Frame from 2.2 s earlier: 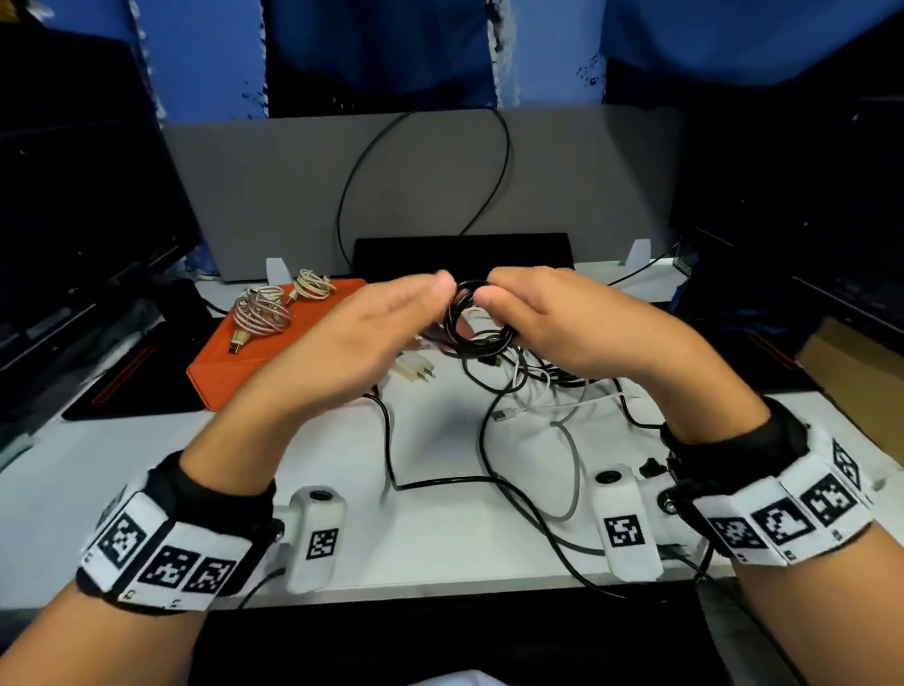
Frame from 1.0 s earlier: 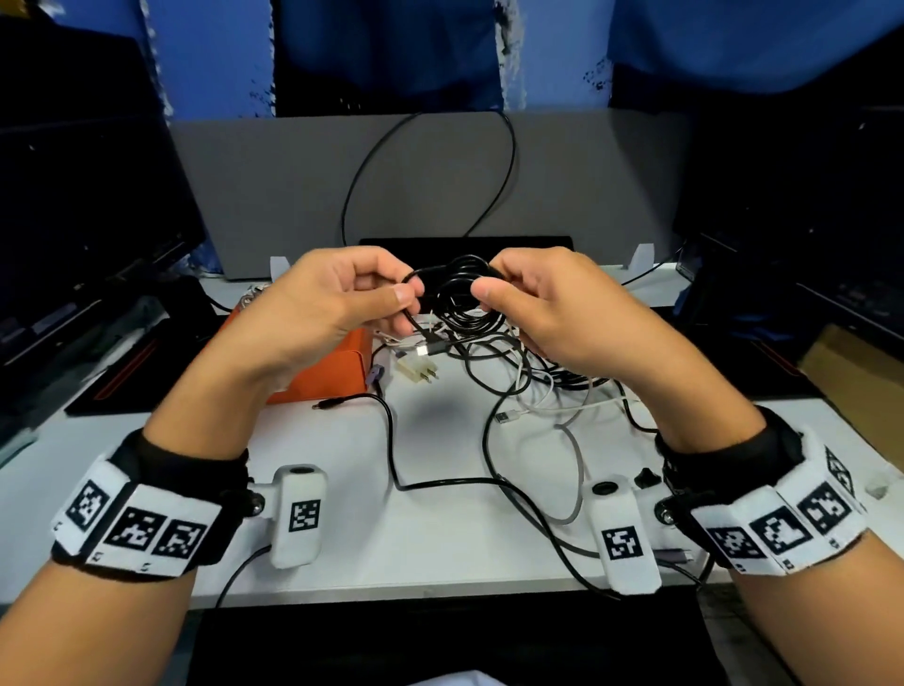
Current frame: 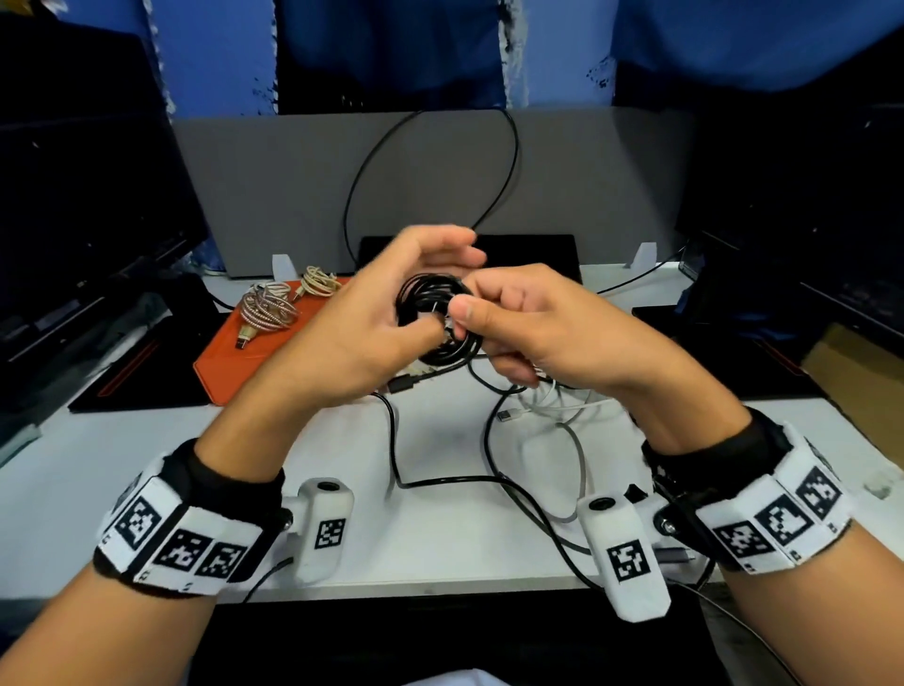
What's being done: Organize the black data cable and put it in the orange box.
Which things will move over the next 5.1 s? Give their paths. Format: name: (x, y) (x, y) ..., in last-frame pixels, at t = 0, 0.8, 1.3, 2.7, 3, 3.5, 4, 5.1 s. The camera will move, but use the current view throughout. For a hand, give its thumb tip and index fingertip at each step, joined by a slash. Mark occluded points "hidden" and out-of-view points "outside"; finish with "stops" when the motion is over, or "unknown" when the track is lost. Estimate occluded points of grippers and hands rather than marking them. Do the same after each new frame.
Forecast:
black data cable: (435, 317) (445, 281) (450, 278) (420, 256) (419, 255) (389, 274) (373, 271) (333, 264)
left hand: (455, 320)/(473, 248) (436, 253)/(452, 262) (434, 256)/(448, 269) (399, 233)/(419, 251) (402, 237)/(417, 256) (421, 224)/(428, 237) (419, 226)/(421, 260) (326, 256)/(332, 253)
right hand: (457, 303)/(482, 336) (456, 288)/(468, 306) (504, 261)/(504, 272) (460, 296)/(468, 338) (459, 285)/(452, 328) (426, 310)/(414, 347) (404, 324)/(415, 360) (440, 321)/(444, 349)

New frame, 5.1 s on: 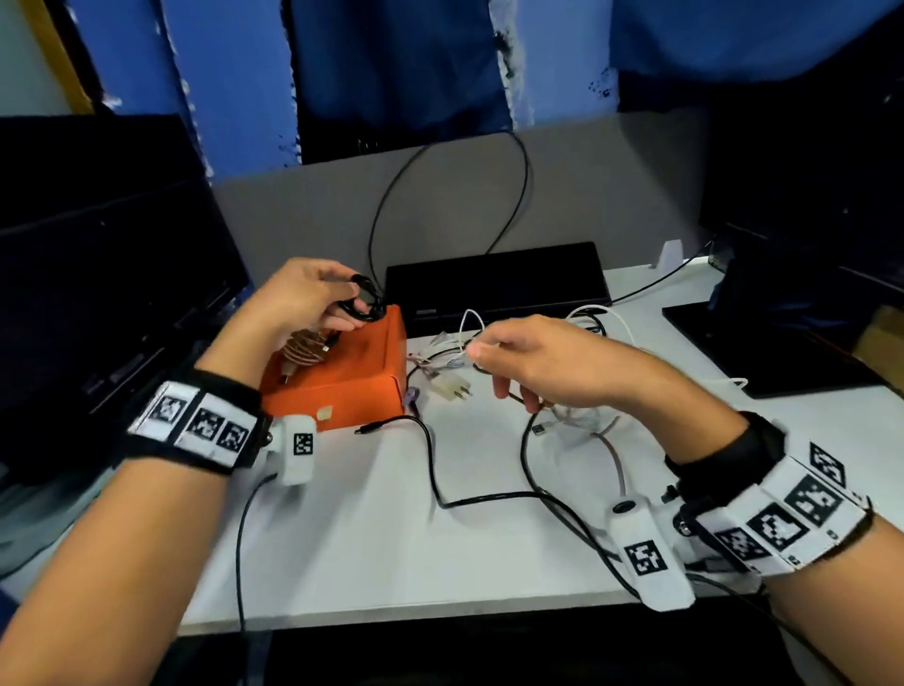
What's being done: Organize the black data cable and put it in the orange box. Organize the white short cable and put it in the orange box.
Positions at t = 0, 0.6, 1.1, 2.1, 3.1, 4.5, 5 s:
black data cable: (362, 298) (361, 326) (370, 341) stops
short white cable: hidden hidden hidden (555, 383) (521, 153) (536, 263) (509, 269)
left hand: (355, 292)/(359, 288) (353, 314)/(352, 316) (359, 302)/(366, 309) (541, 407)/(548, 399) (454, 191)/(454, 235) (490, 264)/(494, 278) (396, 320)/(400, 353)
right hand: (464, 345)/(470, 371) (469, 382)/(480, 399) (499, 362)/(509, 379) (589, 375)/(594, 381) (578, 281)/(578, 285) (587, 302)/(576, 307) (602, 249)/(582, 260)

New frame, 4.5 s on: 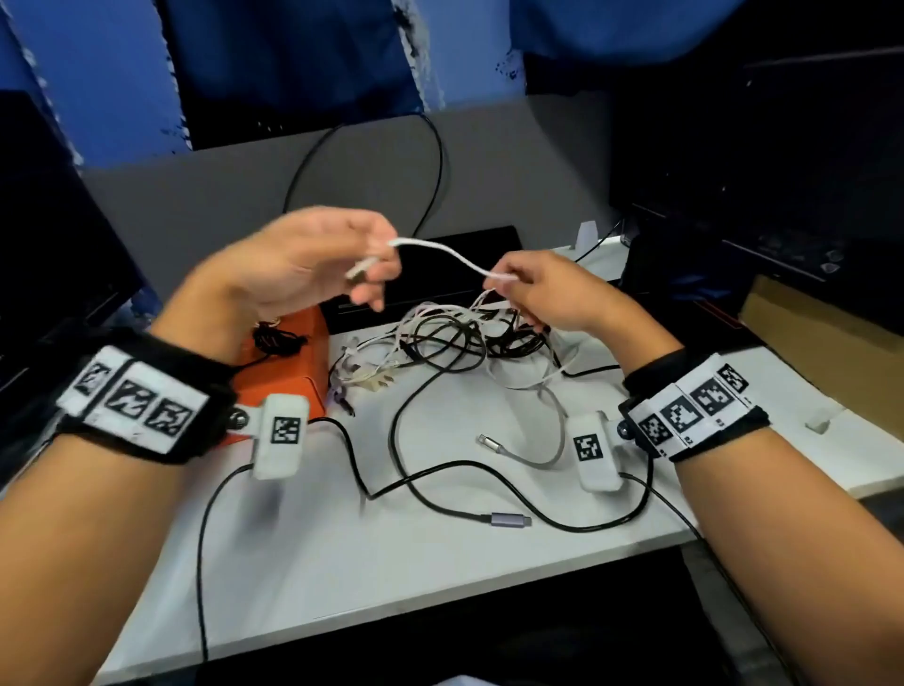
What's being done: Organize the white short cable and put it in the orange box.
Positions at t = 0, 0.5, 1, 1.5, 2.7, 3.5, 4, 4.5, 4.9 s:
short white cable: (441, 249) (410, 256) (281, 229) (248, 299) (350, 305) (377, 335) (344, 295) (348, 301) (293, 276)
left hand: (388, 252)/(391, 266) (287, 317)/(296, 354) unknown
right hand: (499, 286)/(489, 292) (507, 232)/(488, 244) (537, 247)/(530, 263) (415, 270)/(401, 268) (376, 278)/(374, 296) (392, 273)/(385, 282) (368, 278)/(367, 312) (373, 258)/(370, 293) (352, 315)/(365, 348)

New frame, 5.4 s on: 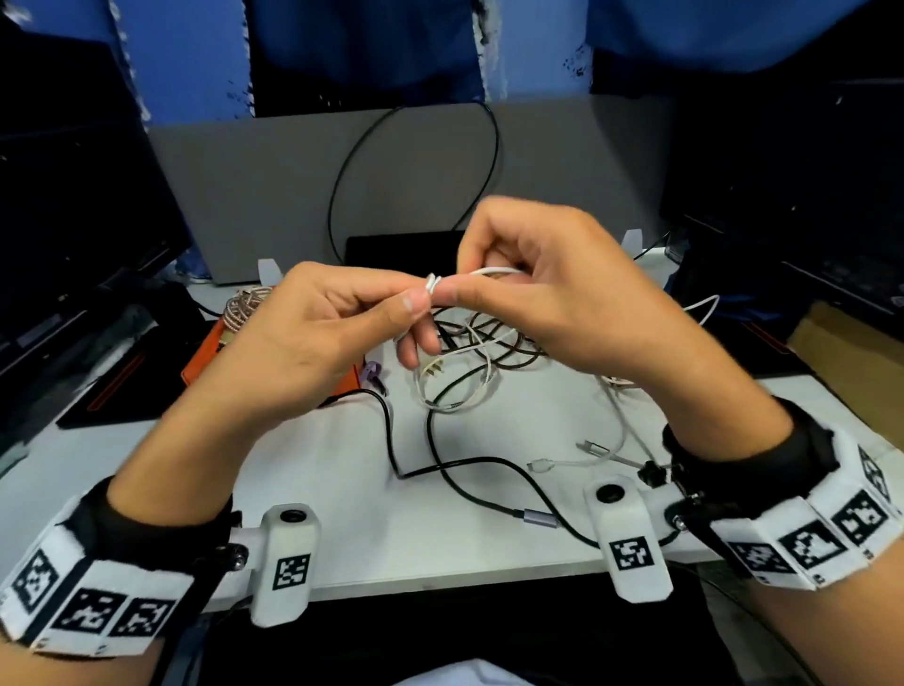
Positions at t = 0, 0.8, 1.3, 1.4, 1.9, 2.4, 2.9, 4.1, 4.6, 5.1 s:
short white cable: (432, 287) (355, 226) (435, 289) (427, 288) (424, 282) (405, 251) (409, 270) (412, 229) (436, 260) (438, 289)
left hand: (421, 296)/(440, 332) (323, 204)/(371, 193) (423, 289)/(432, 331) (419, 284)/(430, 339) (407, 273)/(430, 309) (403, 261)/(432, 263) (402, 275)/(415, 312) (388, 251)/(417, 246) (390, 253)/(422, 269) (424, 307)/(425, 313)
right hand: (434, 284)/(469, 292) (439, 275)/(395, 245) (428, 309)/(451, 327) (429, 289)/(456, 299) (440, 255)/(430, 274) (402, 334)/(411, 368) (410, 296)/(439, 313) (442, 241)/(412, 255) (463, 254)/(456, 282) (458, 276)/(468, 308)

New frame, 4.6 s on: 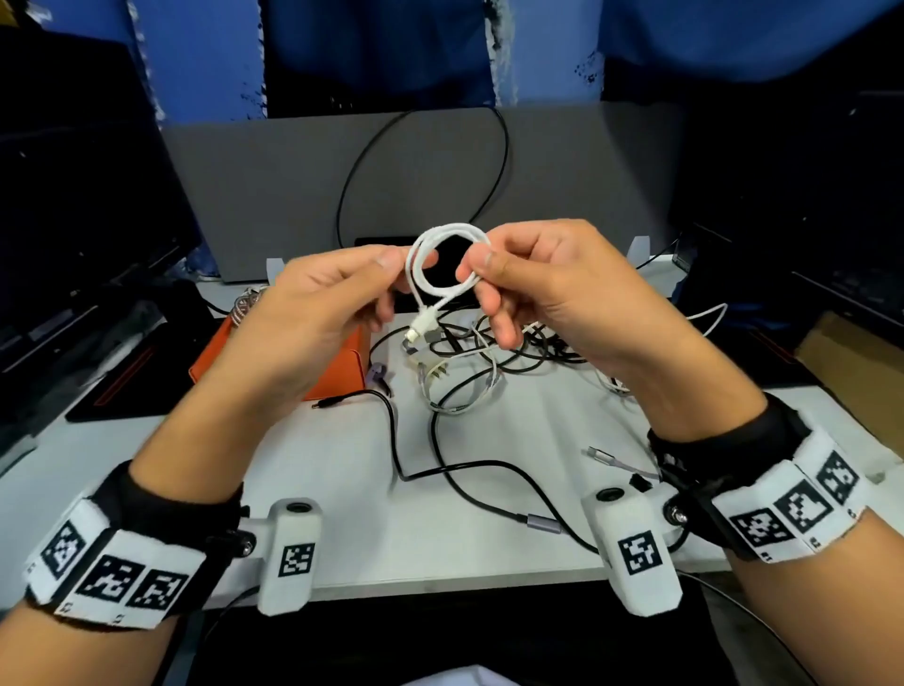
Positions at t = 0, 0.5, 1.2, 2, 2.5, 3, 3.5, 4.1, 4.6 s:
short white cable: (446, 263) (448, 292) (441, 262) (418, 279) (444, 266) (441, 299) (431, 302) (421, 288) (420, 274)
left hand: (401, 256)/(432, 271) (434, 310)/(434, 315) (426, 326)/(428, 329) (414, 280)/(387, 243) (393, 249)/(432, 271) (450, 355)/(452, 249) (442, 321)/(448, 263) (422, 307)/(437, 256) (425, 298)/(440, 236)
right hand: (473, 257)/(465, 286) (468, 279)/(477, 311) (462, 255)/(457, 288) (440, 283)/(437, 317) (470, 254)/(464, 289) (459, 280)/(463, 320) (453, 289)/(459, 330) (473, 276)/(480, 300) (448, 260)/(426, 288)

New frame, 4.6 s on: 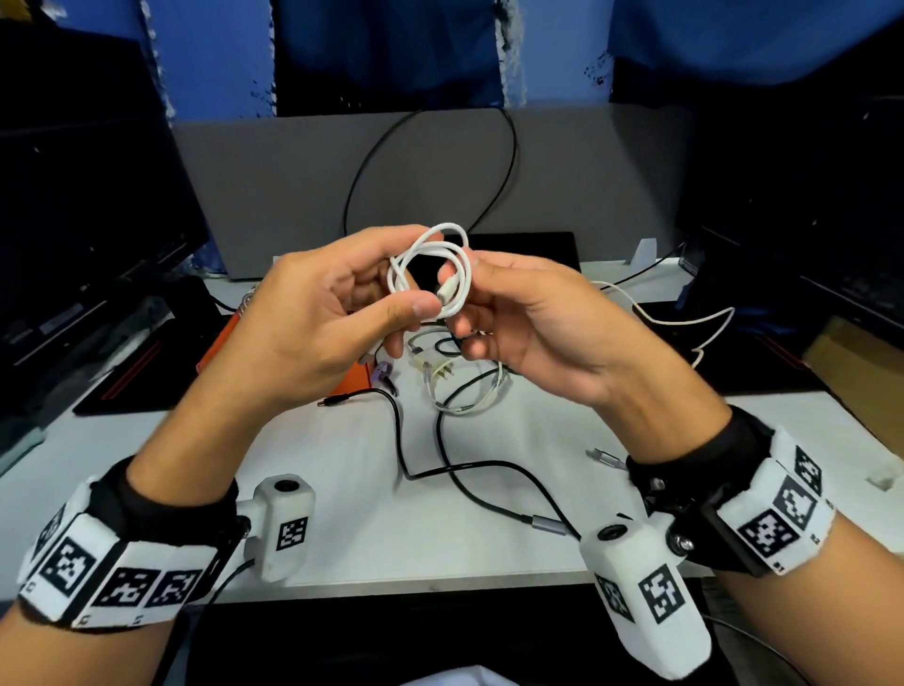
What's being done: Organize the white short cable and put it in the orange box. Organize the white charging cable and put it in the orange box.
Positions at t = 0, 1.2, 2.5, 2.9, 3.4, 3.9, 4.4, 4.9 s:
short white cable: (431, 273) (417, 249) (390, 311) (417, 265) (350, 254) (350, 285) stops
long white charging cable: (466, 386) (466, 386) (466, 386) (466, 386) (466, 386) (466, 386) (466, 386) (458, 365)
left hand: (436, 297)/(452, 235) (410, 254)/(407, 230) (431, 291)/(420, 295) (386, 259)/(395, 250) (335, 246)/(336, 245) (337, 265)/(342, 267) (438, 299)/(432, 301) (455, 361)/(447, 345)
right hand: (459, 259)/(437, 287) (448, 279)/(409, 301) (423, 321)/(433, 363) (452, 288)/(457, 333) (492, 277)/(478, 291) (501, 278)/(490, 297) (521, 293)/(518, 321) (510, 349)/(513, 337)

